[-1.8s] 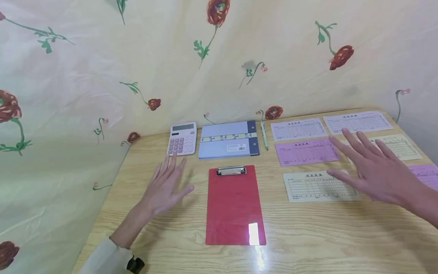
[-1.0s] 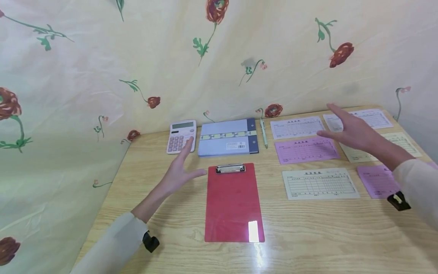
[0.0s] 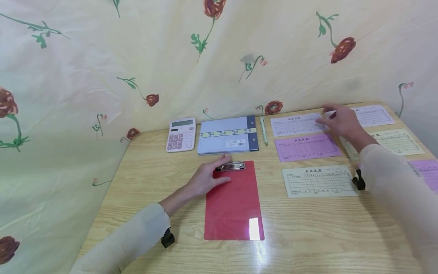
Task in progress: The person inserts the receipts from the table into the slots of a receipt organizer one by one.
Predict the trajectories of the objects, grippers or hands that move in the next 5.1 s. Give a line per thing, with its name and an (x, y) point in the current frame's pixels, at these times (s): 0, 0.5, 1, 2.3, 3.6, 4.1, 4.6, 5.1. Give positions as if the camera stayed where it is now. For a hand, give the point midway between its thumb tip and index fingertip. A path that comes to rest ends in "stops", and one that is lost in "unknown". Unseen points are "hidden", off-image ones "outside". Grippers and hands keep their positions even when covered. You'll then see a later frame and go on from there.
white paper receipt: (298, 124) (297, 124) (297, 124) (300, 119) (291, 115) (272, 144) (259, 186) (251, 199)
right hand: (327, 114) (326, 115) (324, 116) (325, 109) (315, 105) (295, 131) (275, 166) (267, 180)

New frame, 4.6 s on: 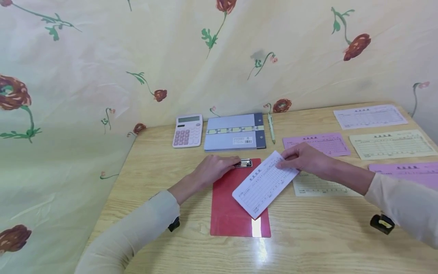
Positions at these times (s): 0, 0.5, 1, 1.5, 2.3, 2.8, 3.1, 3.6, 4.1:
white paper receipt: (266, 184) (257, 197) (253, 199) (245, 196) (239, 189) (239, 186) (238, 182) (238, 179) (237, 176)
right hand: (283, 165) (274, 178) (271, 178) (265, 176) (264, 177) (263, 177) (263, 176) stops

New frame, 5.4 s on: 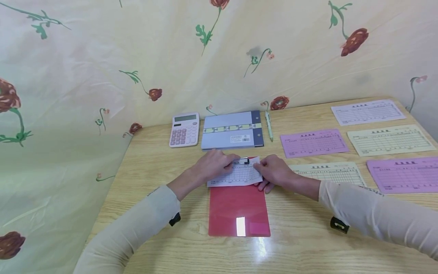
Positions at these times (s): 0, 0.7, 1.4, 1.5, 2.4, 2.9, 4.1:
right hand: (261, 170) (260, 170) (265, 154) (266, 152) (293, 120) (326, 99) (403, 100)

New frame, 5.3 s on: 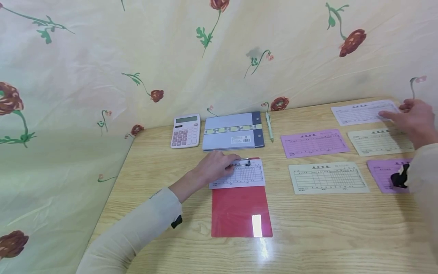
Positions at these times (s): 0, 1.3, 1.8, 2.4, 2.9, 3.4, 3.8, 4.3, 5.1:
white paper receipt: (367, 113) hidden hidden (374, 85) (339, 91) (300, 120) (273, 155) (263, 179) (260, 188)

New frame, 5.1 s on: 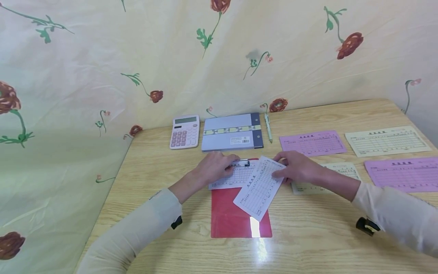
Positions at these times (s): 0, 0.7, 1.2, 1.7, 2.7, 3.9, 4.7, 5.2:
white paper receipt: (260, 188) (260, 188) (251, 188) (246, 186) (239, 181) stops
right hand: (279, 171) (273, 163) (270, 164) (268, 167) stops

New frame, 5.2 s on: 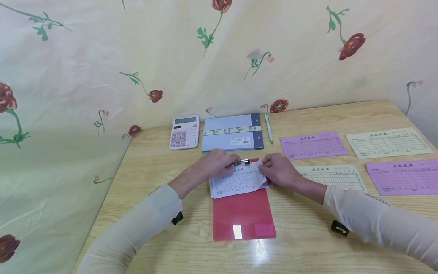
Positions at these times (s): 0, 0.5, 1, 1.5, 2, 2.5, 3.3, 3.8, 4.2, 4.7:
right hand: (267, 168) (267, 168) (266, 168) (266, 168) (267, 164) (267, 165) (259, 161) (262, 164) stops

